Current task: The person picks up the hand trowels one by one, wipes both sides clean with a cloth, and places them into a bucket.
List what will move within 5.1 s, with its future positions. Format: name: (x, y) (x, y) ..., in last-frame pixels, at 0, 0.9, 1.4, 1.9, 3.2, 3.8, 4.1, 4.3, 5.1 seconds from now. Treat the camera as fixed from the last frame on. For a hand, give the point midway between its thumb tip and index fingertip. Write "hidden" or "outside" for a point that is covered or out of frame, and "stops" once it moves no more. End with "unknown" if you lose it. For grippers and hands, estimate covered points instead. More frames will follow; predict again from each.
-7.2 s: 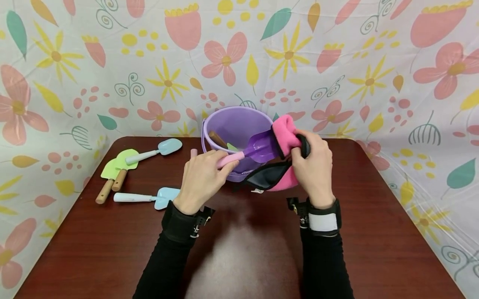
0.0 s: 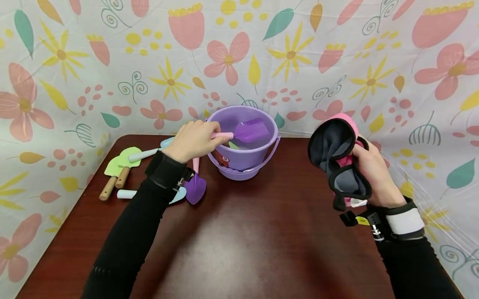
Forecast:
pink and black cloth: (338, 158) (342, 195) (336, 204) (333, 212) (333, 214) (337, 211) (337, 209) (339, 208) (339, 196)
square purple trowel with pink handle: (235, 135) (237, 144) hidden hidden (221, 141) stops
left hand: (230, 139) (242, 138) (241, 143) (239, 143) (239, 122) (188, 150) (166, 179) (155, 190) (150, 198)
right hand: (351, 145) (353, 170) (347, 181) (345, 192) (347, 196) (352, 194) (353, 192) (354, 189) (356, 178)

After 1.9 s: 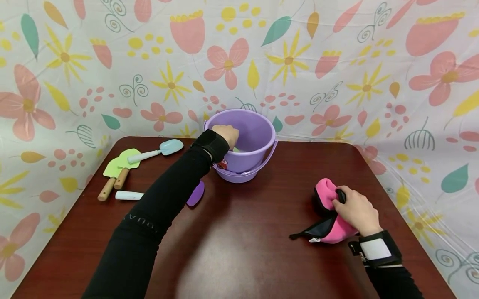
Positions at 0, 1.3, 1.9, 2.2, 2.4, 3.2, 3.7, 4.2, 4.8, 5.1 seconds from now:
pink and black cloth: (329, 214) (330, 216) (334, 213) (334, 212) (335, 210) (335, 199) (311, 184) (286, 178) (259, 171) (248, 170)
pointed light blue trowel: (138, 196) (138, 196) (138, 196) (138, 196) (147, 195) (157, 193) (178, 185) (199, 183) (223, 172) (221, 165)
left hand: (237, 145) (237, 125) (187, 151) (165, 180) (153, 191) (148, 199) (167, 192) (194, 190) (220, 178) (228, 169)
right hand: (342, 195) (344, 199) (348, 197) (349, 195) (350, 192) (352, 181) (329, 165) (304, 154) (275, 149) (265, 150)

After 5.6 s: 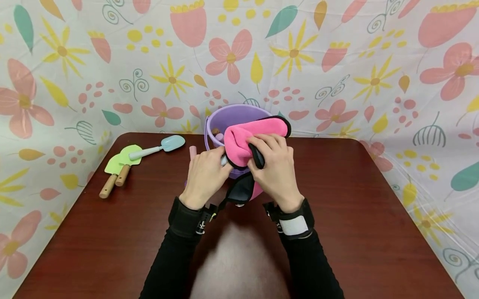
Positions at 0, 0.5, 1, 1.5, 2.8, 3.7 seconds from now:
pink and black cloth: (249, 154) (252, 152) (265, 150) (271, 151) (268, 153) (266, 149)
pointed light blue trowel: (225, 160) (230, 159) (243, 155) (249, 155) stops
left hand: (236, 161) (242, 161) (248, 161) stops
right hand: (257, 148) (263, 145) (277, 139) (286, 136) (281, 142) (285, 137)

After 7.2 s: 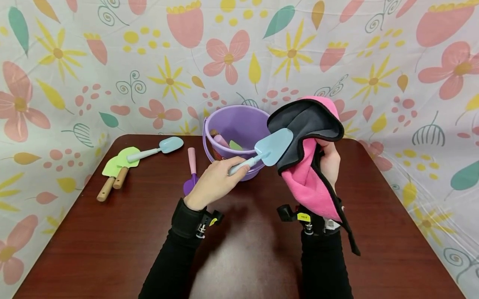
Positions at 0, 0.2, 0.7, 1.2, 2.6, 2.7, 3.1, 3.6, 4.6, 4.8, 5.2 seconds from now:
pink and black cloth: (308, 149) (309, 151) (296, 159) (285, 160) (296, 156) (295, 155) (297, 156) (323, 156) (327, 192) (326, 196) (320, 200)
pointed light blue trowel: (256, 159) (257, 159) (255, 152) (247, 146) (255, 160) (254, 161) (249, 158) (237, 136) (234, 139) stops
left hand: (255, 170) (257, 170) (255, 161) (248, 155) (253, 171) (253, 172) (248, 167) (237, 142) (235, 133) stops
right hand: (323, 132) (318, 132) (302, 133) (286, 135) (307, 137) (305, 136) (313, 127) (333, 128) (339, 165) (338, 171) (333, 176)

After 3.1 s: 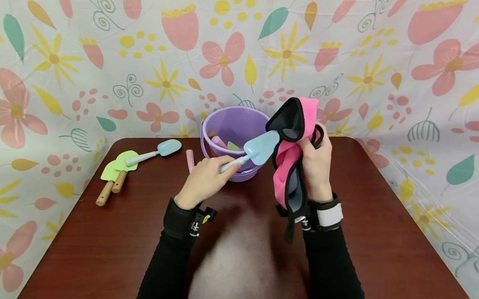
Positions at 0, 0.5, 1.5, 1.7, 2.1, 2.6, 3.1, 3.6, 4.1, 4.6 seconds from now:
pink and black cloth: (293, 154) (319, 155) (325, 190) (324, 194) (319, 198) (313, 200) (313, 200) (314, 199) (315, 197) (314, 190)
pointed light blue trowel: (246, 158) (234, 137) (231, 139) (231, 141) stops
pointed purple trowel with pink handle: (192, 168) (192, 168) (192, 168) (192, 168) (192, 168) (192, 168) (192, 168) (192, 168) (184, 181) (189, 176)
left hand: (246, 167) (234, 142) (232, 134) (231, 134) (231, 131) (231, 127) (214, 110) (192, 148) (197, 166) (191, 166)
right hand: (309, 126) (329, 126) (336, 163) (335, 169) (331, 175) (323, 178) (323, 178) (326, 177) (327, 174) (328, 165)

